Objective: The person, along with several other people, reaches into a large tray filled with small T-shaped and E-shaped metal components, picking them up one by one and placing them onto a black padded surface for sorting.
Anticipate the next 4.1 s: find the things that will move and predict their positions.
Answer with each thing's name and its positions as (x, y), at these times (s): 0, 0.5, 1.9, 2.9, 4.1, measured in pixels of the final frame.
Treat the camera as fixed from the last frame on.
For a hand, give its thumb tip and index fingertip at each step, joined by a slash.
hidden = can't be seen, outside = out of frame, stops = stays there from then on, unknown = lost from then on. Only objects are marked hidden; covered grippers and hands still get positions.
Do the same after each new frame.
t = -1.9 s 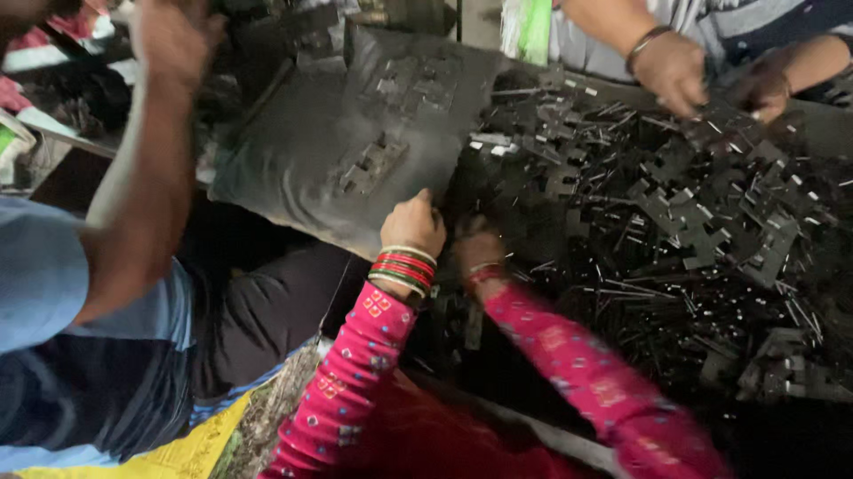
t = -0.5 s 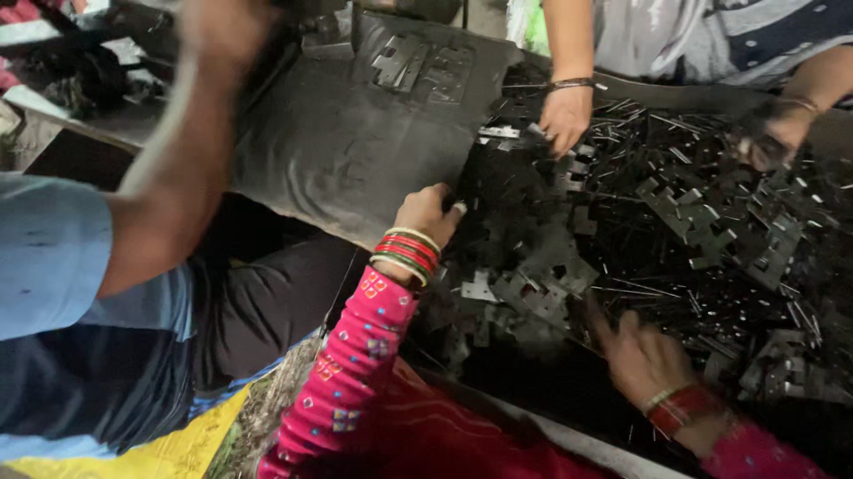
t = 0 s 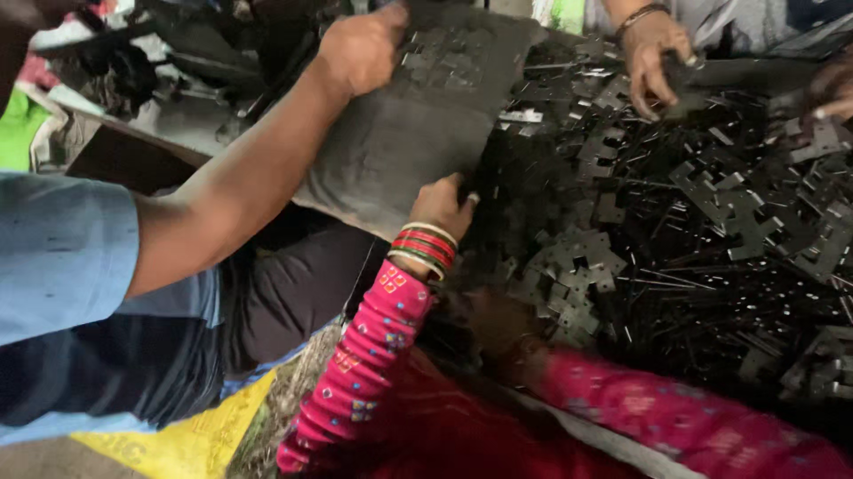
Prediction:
left hand: (474, 195)/(464, 183) (481, 197)/(470, 185) (642, 332)/(649, 307) (694, 295)/(758, 303) (719, 364)/(743, 379)
right hand: (472, 300)/(458, 279) (659, 348)/(615, 313) outside outside outside

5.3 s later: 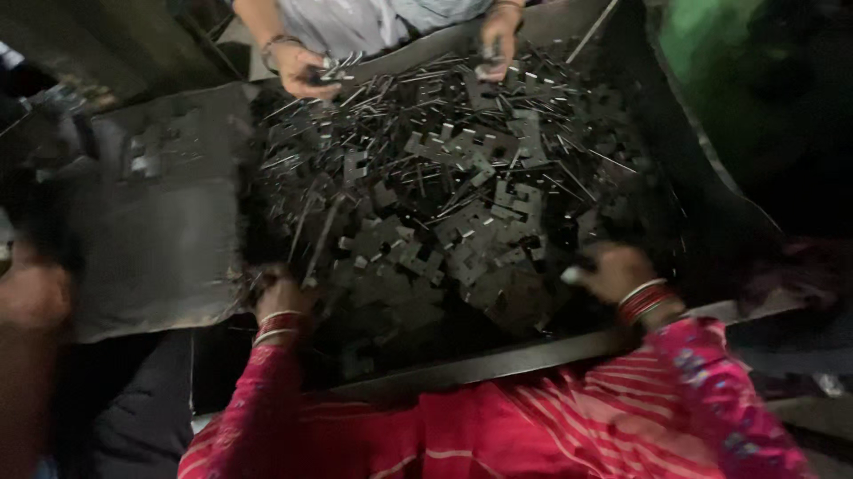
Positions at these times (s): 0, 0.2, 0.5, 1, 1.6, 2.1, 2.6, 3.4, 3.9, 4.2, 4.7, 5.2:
notched metal hinge plate: hidden hidden hidden (361, 259) (354, 265) (239, 233) (122, 273) stops
notched metal hinge plate: hidden hidden hidden hidden hidden hidden hidden (320, 259) (304, 263) (395, 296) (50, 269) outside
left hand: (320, 287)/(277, 270) (344, 274)/(321, 257) (434, 267)/(441, 253) (385, 287)/(371, 268) (388, 265)/(387, 249) (275, 265)/(261, 264) (354, 288)/(351, 288) (358, 256)/(356, 243) (349, 236)/(341, 224) (440, 310)/(421, 273) (122, 268)/(102, 252) (369, 292)/(368, 291)
right hand: (569, 275)/(587, 251) (551, 294)/(559, 272) (545, 304)/(550, 282) (559, 236)/(572, 240) (552, 251)/(547, 251) (500, 272)/(522, 257) (510, 274)/(522, 258) (383, 335)/(394, 328) (454, 279)/(451, 258) (464, 268)/(448, 266) (447, 312)/(450, 290) (451, 292)/(444, 277)

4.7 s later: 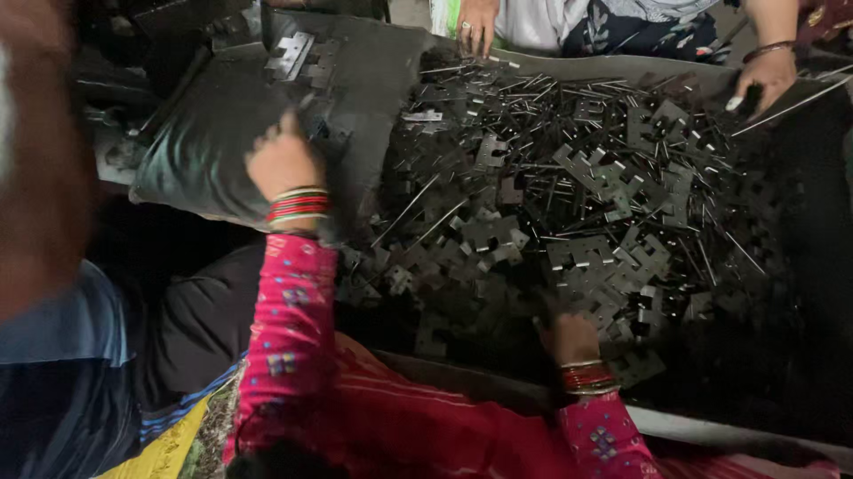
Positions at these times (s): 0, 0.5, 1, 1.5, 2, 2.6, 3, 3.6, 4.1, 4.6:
notched metal hinge plate: (304, 117) (299, 138) stops
notched metal hinge plate: hidden hidden hidden hidden (510, 226) (346, 125) (281, 157) (291, 142) (300, 129) (300, 129)
E-shaped metal hinge leaf: hidden hidden (684, 317) (551, 252) (647, 295) hidden hidden hidden hidden hidden
left hand: (297, 140)/(289, 118) (490, 267)/(487, 265) (523, 295)/(521, 282) (519, 329)/(526, 308) (518, 233)/(521, 220) (354, 153)/(353, 158) (335, 138)/(317, 120) (514, 320)/(516, 312) (507, 268)/(504, 248) (537, 274)/(524, 272)
right hand: (534, 319)/(545, 300) (558, 304)/(557, 287) (682, 324)/(694, 291) (528, 267)/(539, 259) (667, 282)/(651, 276) (586, 258)/(613, 261) (604, 259)/(633, 254) (680, 281)/(644, 273) (525, 270)/(545, 261) (595, 299)/(590, 299)

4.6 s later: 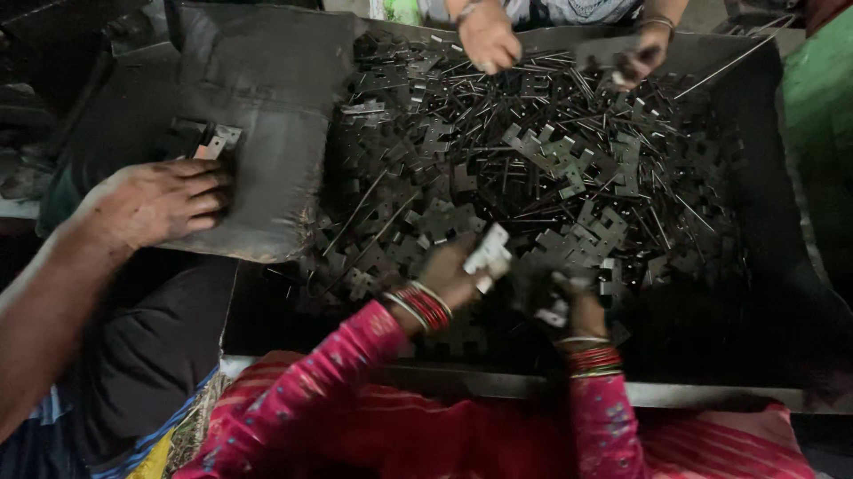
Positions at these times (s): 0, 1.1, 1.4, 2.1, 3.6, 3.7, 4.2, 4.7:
notched metal hinge plate: (489, 255) (239, 163) stops
notched metal hinge plate: hidden hidden hidden (461, 217) (218, 133) stops
notched metal hinge plate: hidden hidden hidden hidden hidden hidden (470, 229) (475, 208)
left hand: (499, 268)/(488, 267) (471, 294)/(470, 292) (461, 294)/(469, 276) (447, 221)/(453, 201) (440, 207)/(438, 204) (451, 237)/(450, 235) (459, 235)/(459, 223) (447, 163)/(470, 187)
right hand: (561, 282)/(557, 283) (556, 274)/(560, 260) (585, 265)/(567, 255) (536, 281)/(535, 274) (588, 262)/(577, 254) (642, 277)/(624, 265) (579, 254)/(574, 254) (555, 241)/(559, 237)

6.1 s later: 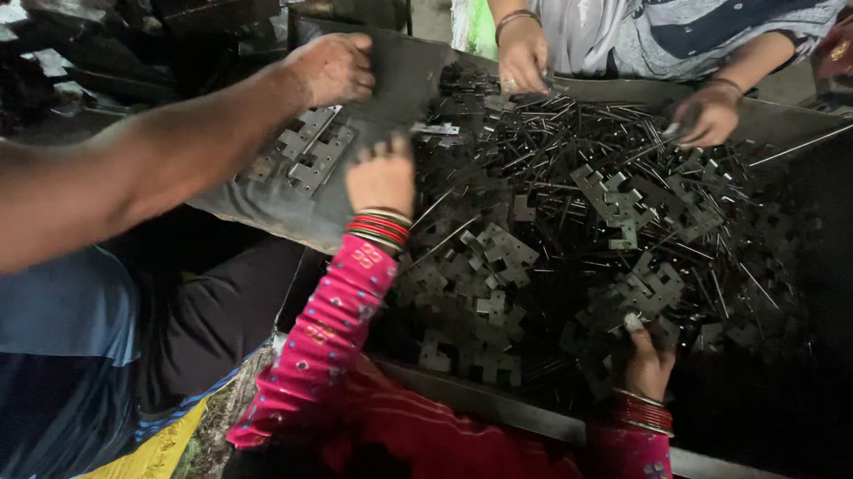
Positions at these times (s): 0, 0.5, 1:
notched metal hinge plate: (377, 140) (361, 154) (361, 154)
E-shaped metal hinge leaf: (640, 326) (628, 341) (608, 281)
left hand: (398, 158)/(395, 137) (481, 227)/(479, 233) (516, 270)/(523, 259)
right hand: (638, 325)/(644, 306) (682, 328)/(668, 310) (584, 274)/(599, 266)

